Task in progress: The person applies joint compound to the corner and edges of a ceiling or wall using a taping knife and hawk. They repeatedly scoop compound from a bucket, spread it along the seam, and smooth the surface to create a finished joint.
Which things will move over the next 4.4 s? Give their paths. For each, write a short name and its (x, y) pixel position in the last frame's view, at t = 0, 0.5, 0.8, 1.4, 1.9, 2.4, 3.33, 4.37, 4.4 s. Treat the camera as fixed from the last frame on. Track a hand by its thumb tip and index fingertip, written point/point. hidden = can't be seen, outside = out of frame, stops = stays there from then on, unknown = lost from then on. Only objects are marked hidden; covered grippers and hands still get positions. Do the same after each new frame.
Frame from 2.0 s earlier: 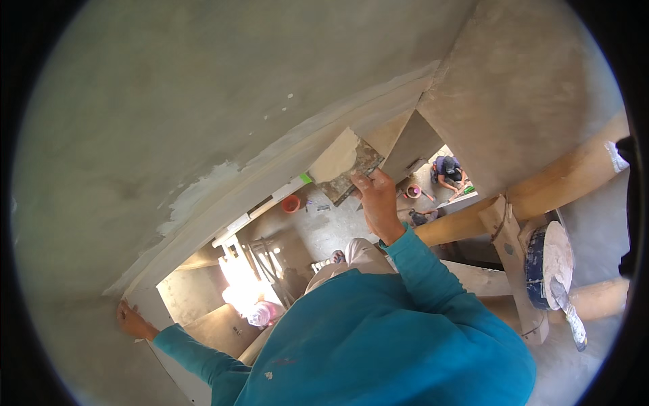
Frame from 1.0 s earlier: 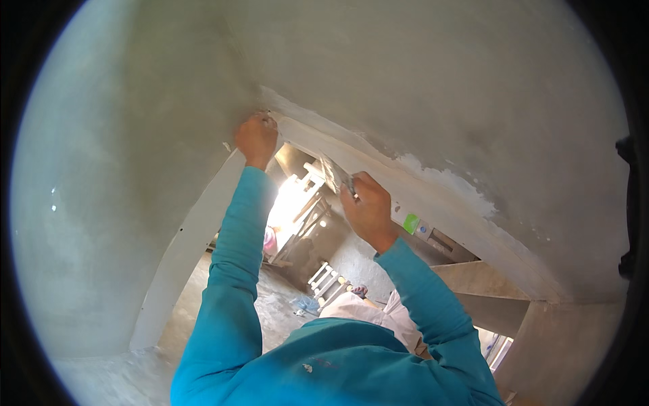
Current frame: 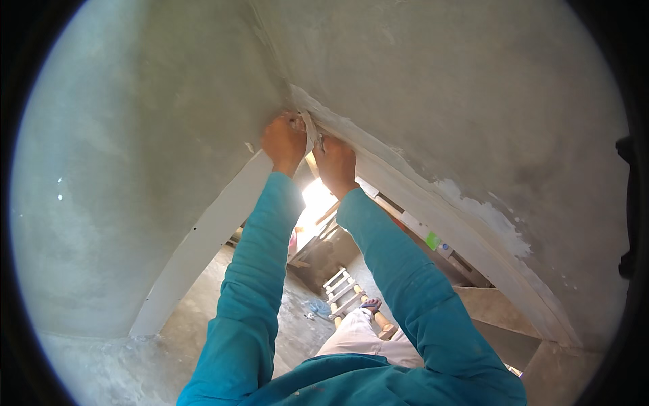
right hand: (316, 143)/(318, 145) (317, 143)/(320, 143) (316, 142)/(320, 137) (316, 140)/(319, 132) (313, 139)/(316, 134) (311, 135)/(314, 133) (314, 135)/(319, 121) (322, 132)/(325, 118) (322, 132)/(325, 118)

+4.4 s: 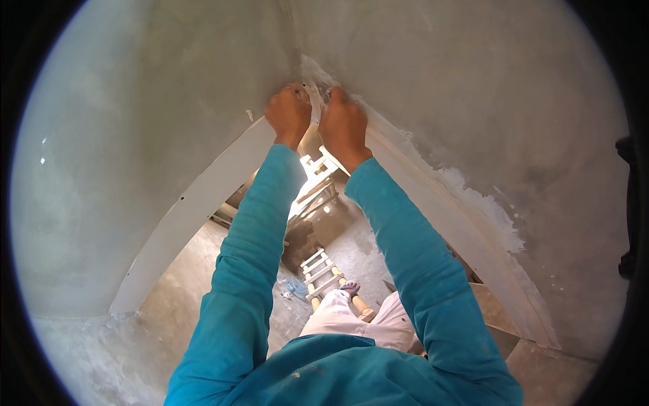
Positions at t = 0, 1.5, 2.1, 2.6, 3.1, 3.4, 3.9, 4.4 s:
wide rectangular metal scraper blade: (320, 97) (480, 236) (527, 293) (521, 300) (521, 305) (512, 299) (507, 299) (478, 274)
long strip of joint tape: (436, 184) (463, 206) (463, 206) (463, 206) (463, 206) (463, 206) (468, 200) (465, 201)
left hand: (301, 92)/(300, 92) (278, 159)/(274, 146) unknown
right hand: (327, 108)/(332, 94) (494, 249)/(512, 241) (530, 306)/(546, 298) (527, 315)/(543, 307) (529, 318)/(542, 310) (522, 311)/(533, 304) (515, 307)/(528, 299) (487, 280)/(501, 269)

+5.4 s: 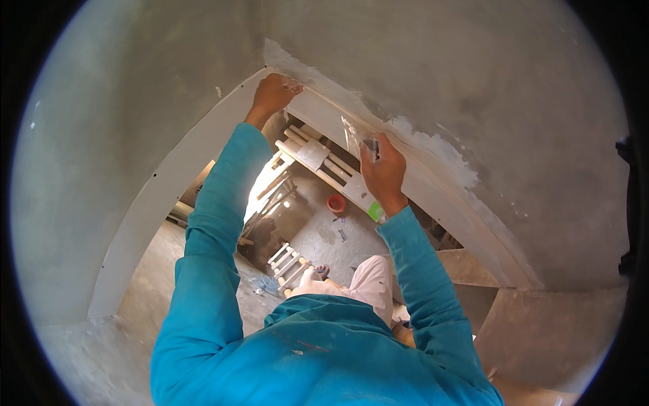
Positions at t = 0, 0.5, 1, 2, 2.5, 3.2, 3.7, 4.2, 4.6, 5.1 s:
wide rectangular metal scraper blade: (360, 140) (357, 141) (378, 169) (384, 170) (383, 169) (345, 124) (348, 140) (367, 164) (382, 179) (377, 199)
long strip of joint tape: (406, 146) (405, 145) (407, 148) (403, 145) (403, 146) (403, 147) (402, 145) (395, 138) stops
left hand: (300, 89)/(297, 87) (284, 92)/(284, 93) (285, 83)/(284, 83) (290, 81)/(286, 80) (290, 80)/(286, 78) (284, 75)/(280, 75) (276, 72)/(272, 71) (268, 70)/(256, 65) (261, 69)/(257, 63) (290, 103)/(274, 77)
right hand: (362, 145)/(371, 136) (360, 145)/(367, 138) (377, 171)/(385, 165) (385, 173)/(392, 167) (384, 173)/(392, 168) (347, 132)/(357, 126) (353, 146)/(359, 142) (370, 168)/(377, 166) (385, 185)/(392, 182) (379, 204)/(389, 199)

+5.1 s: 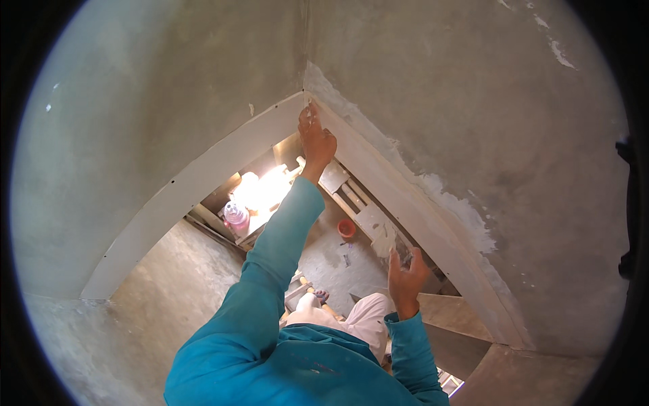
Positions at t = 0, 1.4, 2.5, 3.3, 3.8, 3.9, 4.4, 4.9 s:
wide rectangular metal scraper blade: (391, 246) (388, 256) (386, 265) (401, 283) (403, 284) (405, 285) (410, 288) (399, 284)
long strip of joint tape: (418, 194) (435, 208) stops
left hand: (322, 132)/(311, 102) (318, 180)/(314, 153) (346, 152)/(325, 122) (372, 194)/(386, 172) (337, 159)/(360, 146) (332, 155)/(357, 144) (307, 130)/(321, 109) (329, 132)/(322, 105)
right hand: (393, 251)/(403, 247) (399, 261)/(406, 252) (397, 268)/(403, 258) (408, 288)/(415, 279) (409, 289)/(417, 279) (411, 291)/(419, 281) (417, 295)/(425, 286) (406, 289)/(414, 278)

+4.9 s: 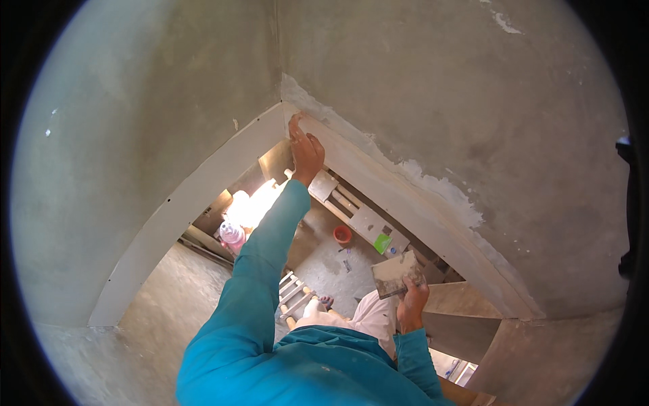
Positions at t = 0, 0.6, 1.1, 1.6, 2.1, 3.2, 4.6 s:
wide rectangular metal scraper blade: (398, 274) (400, 277) (391, 266) (324, 185) (317, 180) (354, 140) (419, 220)
left hand: (310, 137)/(300, 113) (303, 134)/(286, 110) (294, 120)/(276, 98) (265, 106)/(277, 89) (279, 108)/(278, 101) (250, 94)/(266, 70) (251, 89)/(262, 65)
right hand: (405, 278)/(412, 267) (407, 281)/(413, 270) (401, 268)/(404, 257) (344, 190)/(338, 186) (329, 190)/(324, 184) (365, 164)/(358, 154) (416, 238)/(414, 225)

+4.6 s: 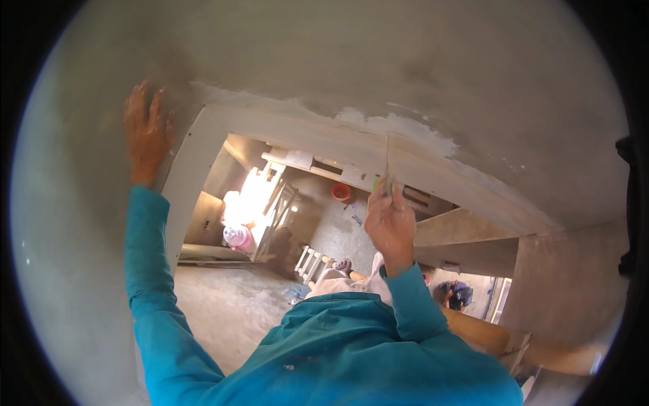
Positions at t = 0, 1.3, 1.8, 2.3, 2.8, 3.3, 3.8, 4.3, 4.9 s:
wide rectangular metal scraper blade: (387, 165) (432, 240) (433, 262) (446, 260) (443, 273) (493, 320) (526, 355) stops
narrow putty knife with handle: hidden outside outside outside outside outside outside outside (528, 401)
left hand: (166, 112)/(162, 87) (163, 109)/(157, 90) (159, 111)/(156, 89) (180, 128)/(191, 102) (405, 308)/(424, 284) (472, 327)/(488, 313) (510, 365)/(526, 344) (511, 368)/(525, 350) (510, 364)/(523, 356)
right hand: (391, 185)/(383, 173) (445, 256)/(449, 243) (442, 279)/(447, 269) (459, 276)/(462, 260) (443, 298)/(446, 282) outside unknown

